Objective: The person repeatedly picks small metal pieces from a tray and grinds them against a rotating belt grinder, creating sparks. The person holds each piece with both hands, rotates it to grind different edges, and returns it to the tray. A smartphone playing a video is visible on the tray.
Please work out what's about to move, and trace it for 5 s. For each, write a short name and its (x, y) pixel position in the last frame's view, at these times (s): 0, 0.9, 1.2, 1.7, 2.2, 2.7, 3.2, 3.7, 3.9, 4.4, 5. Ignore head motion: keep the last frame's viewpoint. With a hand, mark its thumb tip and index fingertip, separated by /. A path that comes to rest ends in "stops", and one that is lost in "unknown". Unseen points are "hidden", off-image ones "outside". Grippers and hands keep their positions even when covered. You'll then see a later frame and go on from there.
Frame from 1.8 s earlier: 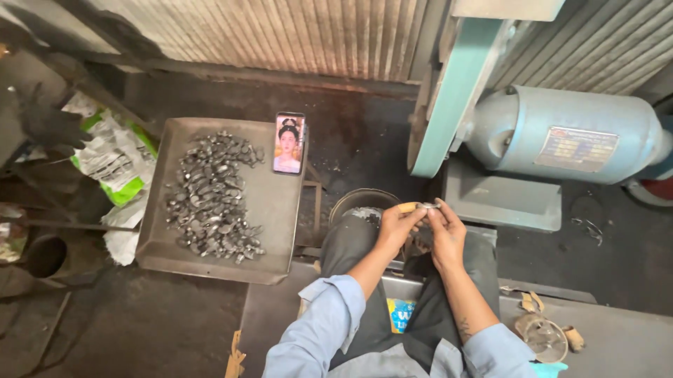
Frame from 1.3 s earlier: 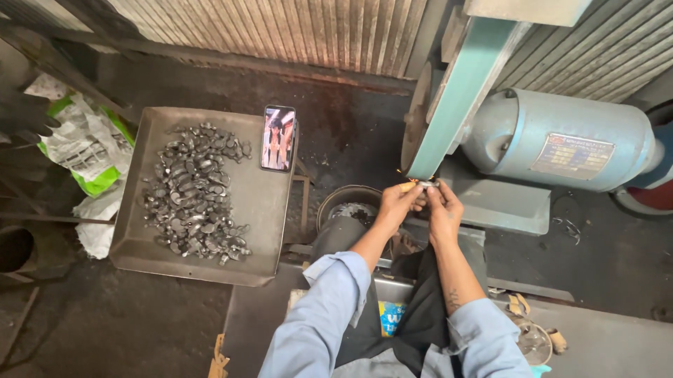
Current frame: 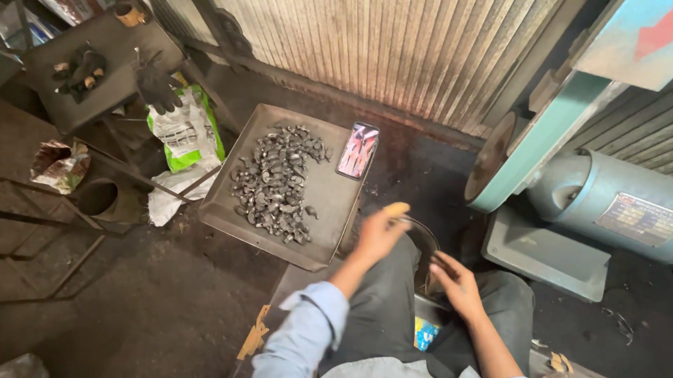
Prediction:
small metal piece: (401, 218) (478, 233) (483, 231) (471, 238) hidden hidden hidden hidden hidden hidden hidden
small metal piece: (311, 212) (311, 212) (311, 212) (311, 212) (379, 234) (460, 260) (470, 253) (486, 230) (487, 225) (486, 227) hidden
left hand: (406, 225)/(405, 208) (472, 233)/(476, 232) (476, 229)/(481, 230) (455, 230)/(453, 215) (319, 206)/(320, 206) (456, 253)/(461, 252) (458, 256)/(461, 249) (473, 233)/(478, 233) (475, 229)/(481, 231) (481, 231)/(479, 223) (313, 226)/(316, 227)
right hand: (434, 267)/(436, 253) (481, 235)/(487, 226) (485, 233)/(488, 225) (483, 251)/(492, 242) (419, 288)/(423, 267) (465, 261)/(469, 247) (469, 263)/(469, 250) (483, 236)/(490, 227) (485, 233)/(493, 225) (488, 241)/(494, 230) (419, 294)/(421, 273)

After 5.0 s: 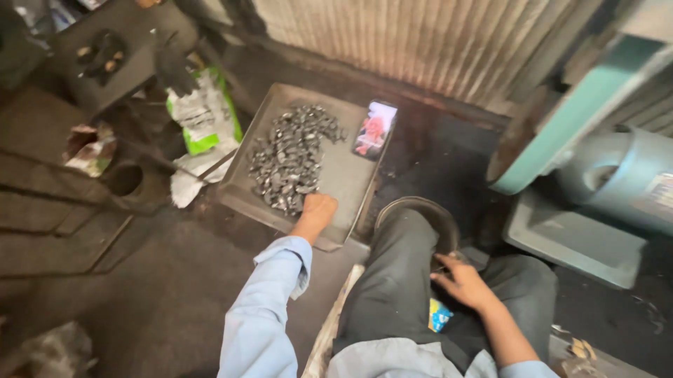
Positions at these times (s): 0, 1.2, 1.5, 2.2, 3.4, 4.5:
small metal piece: hidden (491, 234) (499, 219) (509, 213) hidden hidden
small metal piece: hidden (327, 219) (327, 219) (327, 219) (490, 233) (512, 207)
left hand: (328, 207)/(331, 208) (483, 236)/(486, 229) (492, 219)/(497, 218) (502, 213)/(504, 211) (482, 233)/(487, 229) (504, 209)/(509, 209)
right hand: (435, 276)/(438, 255) (494, 240)/(501, 225) (501, 223)/(509, 212) (508, 222)/(518, 212) (489, 241)/(491, 229) (507, 220)/(510, 209)

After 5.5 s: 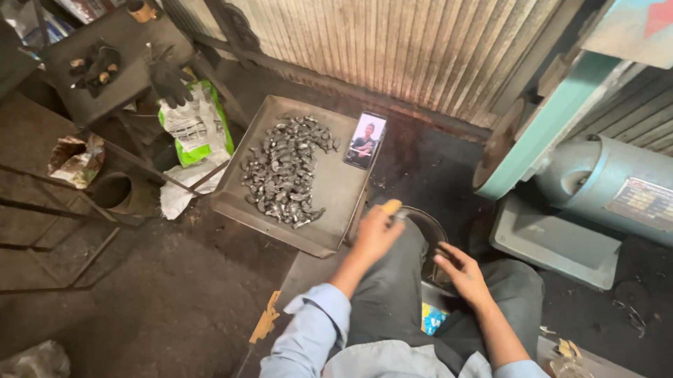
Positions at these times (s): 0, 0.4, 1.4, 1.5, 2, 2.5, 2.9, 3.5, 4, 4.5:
small metal piece: (399, 216) (457, 257) hidden hidden hidden hidden hidden hidden hidden hidden
small metal piece: (317, 214) (317, 214) (390, 218) (439, 235) (470, 249) (480, 237) (496, 215) (497, 214) hidden hidden
left hand: (398, 226)/(394, 206) (454, 266)/(461, 240) (392, 228)/(389, 214) (432, 240)/(429, 226) (461, 254)/(465, 245) (468, 243)/(471, 242) (483, 221)/(488, 220) (493, 217)/(498, 217) (315, 216)/(318, 210) (447, 248)/(446, 243)
right hand: (441, 259)/(441, 245) (467, 258)/(461, 249) (434, 263)/(435, 249) (452, 256)/(449, 244) (473, 256)/(472, 246) (480, 248)/(484, 237) (495, 225)/(496, 217) (500, 227)/(503, 218) (443, 265)/(448, 249) (447, 257)/(461, 234)

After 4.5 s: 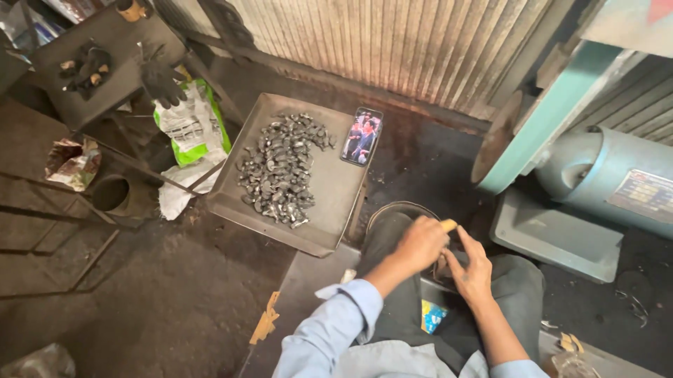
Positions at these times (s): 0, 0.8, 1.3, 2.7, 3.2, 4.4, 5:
small metal piece: hidden (473, 242) (484, 224) hidden hidden hidden hidden
left hand: (445, 244)/(444, 239) (465, 247)/(470, 242) (478, 225)/(482, 225) (321, 203)/(322, 199) (461, 248)/(468, 222) (476, 220)/(480, 220) (488, 213)/(491, 212)
right hand: (446, 253)/(459, 229) (479, 248)/(479, 237) (491, 228)/(492, 218) (427, 275)/(430, 253) (455, 261)/(463, 237) (489, 225)/(493, 216) (497, 220)/(499, 211)

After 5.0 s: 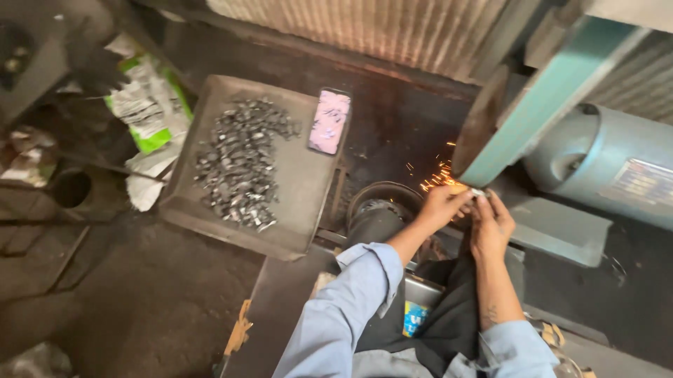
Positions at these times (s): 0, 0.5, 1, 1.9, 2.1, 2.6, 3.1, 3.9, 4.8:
small metal piece: hidden hidden hidden (453, 222) (458, 221) (471, 196) (478, 194) hidden hidden
left hand: (472, 192)/(476, 189) (290, 181)/(289, 178) (348, 185)/(351, 175) (446, 222)/(448, 215) (448, 221)/(453, 214) (463, 195)/(468, 194) (474, 191)/(481, 191) (325, 182)/(324, 177) (443, 231)/(438, 213)
right hand: (483, 198)/(485, 187) (424, 249)/(430, 231) (413, 252)/(415, 231) (458, 231)/(458, 217) (463, 228)/(466, 213) (474, 201)/(481, 192) (482, 201)/(486, 193) (410, 248)/(414, 227) (457, 233)/(455, 223)

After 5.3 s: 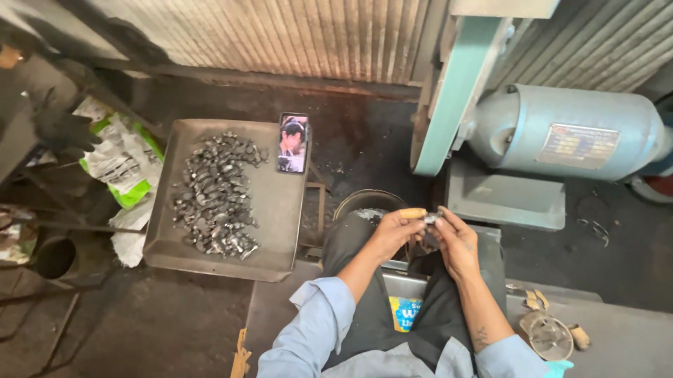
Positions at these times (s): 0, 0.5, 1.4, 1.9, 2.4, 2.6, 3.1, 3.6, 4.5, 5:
small metal piece: (431, 218) (438, 189) hidden hidden hidden hidden hidden hidden hidden hidden
small metal piece: hidden hidden hidden hidden hidden (426, 228) (428, 225) (435, 215) (443, 187) hidden
left hand: (419, 222)/(425, 213) (431, 189)/(436, 188) (285, 233)/(287, 225) (283, 221)/(283, 218) (416, 238)/(416, 223) (423, 244)/(420, 219) (421, 228)/(423, 221) (425, 214)/(429, 212) (437, 186)/(443, 184) (288, 239)/(291, 231)
right hand: (439, 223)/(439, 208) (442, 192)/(446, 182) (416, 244)/(415, 226) (399, 264)/(397, 243) (420, 243)/(422, 224) (429, 230)/(428, 219) (436, 227)/(432, 213) (442, 219)/(444, 206) (446, 190)/(449, 179) (423, 242)/(424, 224)

